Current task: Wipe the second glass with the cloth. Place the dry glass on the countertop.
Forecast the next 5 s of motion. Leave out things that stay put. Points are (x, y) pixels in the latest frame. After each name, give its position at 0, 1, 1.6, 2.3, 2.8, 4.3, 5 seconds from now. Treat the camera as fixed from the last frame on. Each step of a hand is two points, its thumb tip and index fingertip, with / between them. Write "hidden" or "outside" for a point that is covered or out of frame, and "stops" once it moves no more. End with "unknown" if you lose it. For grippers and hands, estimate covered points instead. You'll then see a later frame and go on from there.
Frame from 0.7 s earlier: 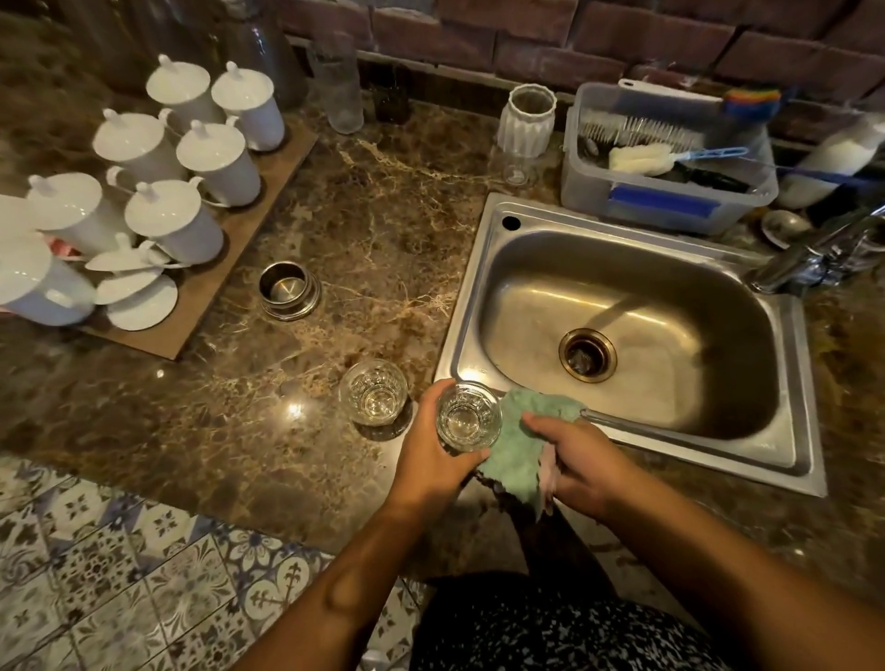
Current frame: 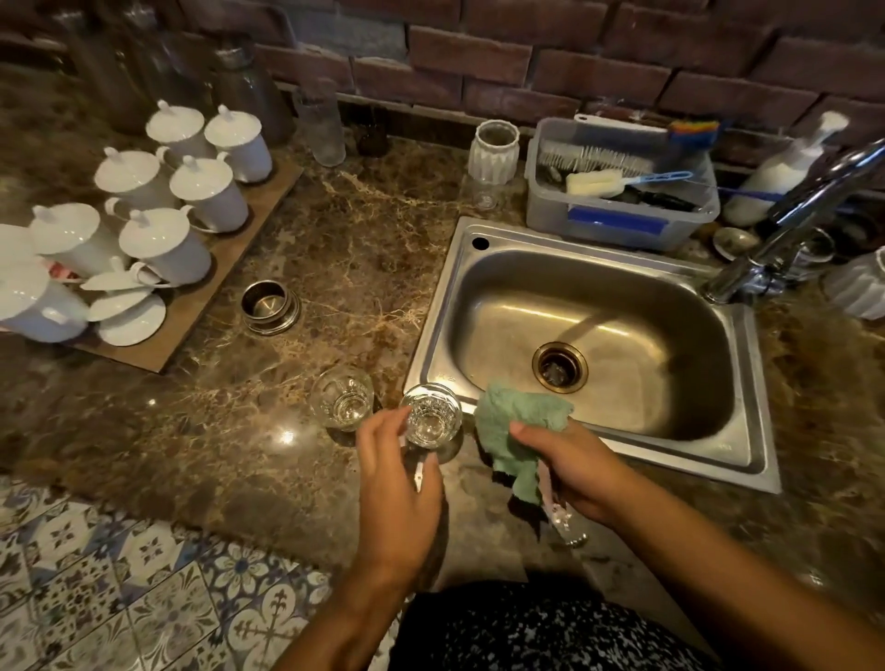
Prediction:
clear drinking glass: (431, 418) (432, 423) (432, 423) (432, 423) (432, 423) (390, 418) (34, 620)
clear drinking glass: (343, 398) (343, 398) (343, 398) (343, 398) (343, 398) (339, 412) outside
green cloth: (519, 430) (608, 510) (591, 516) (588, 511) (585, 514) (642, 495) (642, 495)
left hand: (435, 455)/(413, 402) (619, 520)/(617, 494) (575, 527)/(576, 509) (608, 549)/(604, 485) (606, 554)/(603, 480) (332, 442)/(343, 382) outside
right hand: (510, 428)/(500, 423) (695, 520)/(653, 494) (671, 541)/(661, 521) (621, 591)/(633, 520) (630, 568)/(640, 494) (368, 453)/(382, 381) (56, 650)/(7, 582)

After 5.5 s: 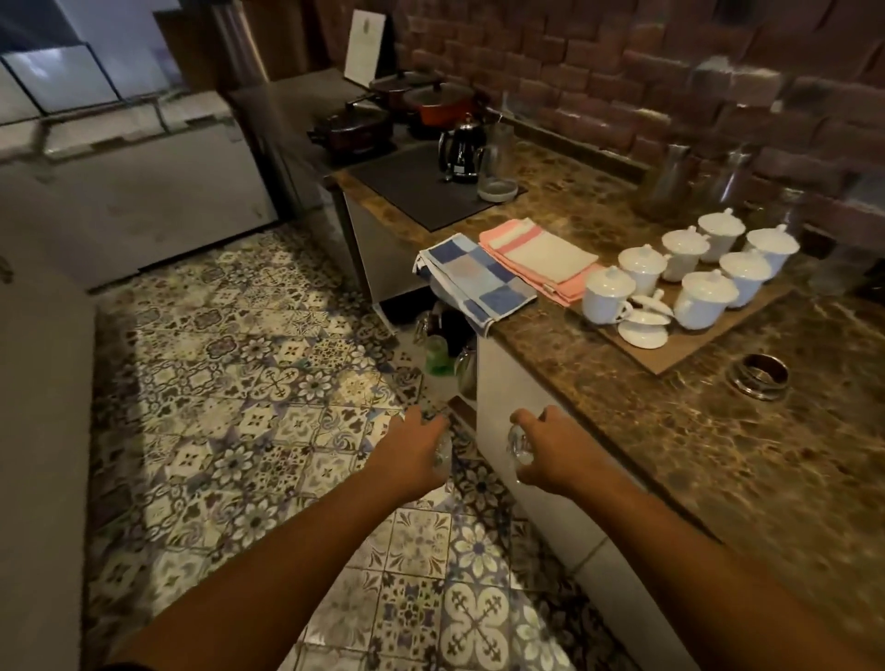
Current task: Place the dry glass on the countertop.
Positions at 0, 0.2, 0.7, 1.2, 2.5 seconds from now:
clear drinking glass: (520, 444) (498, 427) (504, 362) (566, 336) (598, 345)
clear drinking glass: (441, 448) (421, 417) (445, 341) (519, 303) (568, 317)
left hand: (452, 464)/(443, 425) (428, 441)/(428, 396) (450, 357)/(456, 321) (532, 314)/(545, 287) (563, 332)/(591, 308)
right hand: (511, 472)/(512, 418) (488, 452)/(496, 398) (493, 377)/(506, 339) (547, 339)/(575, 315) (587, 345)/(618, 322)

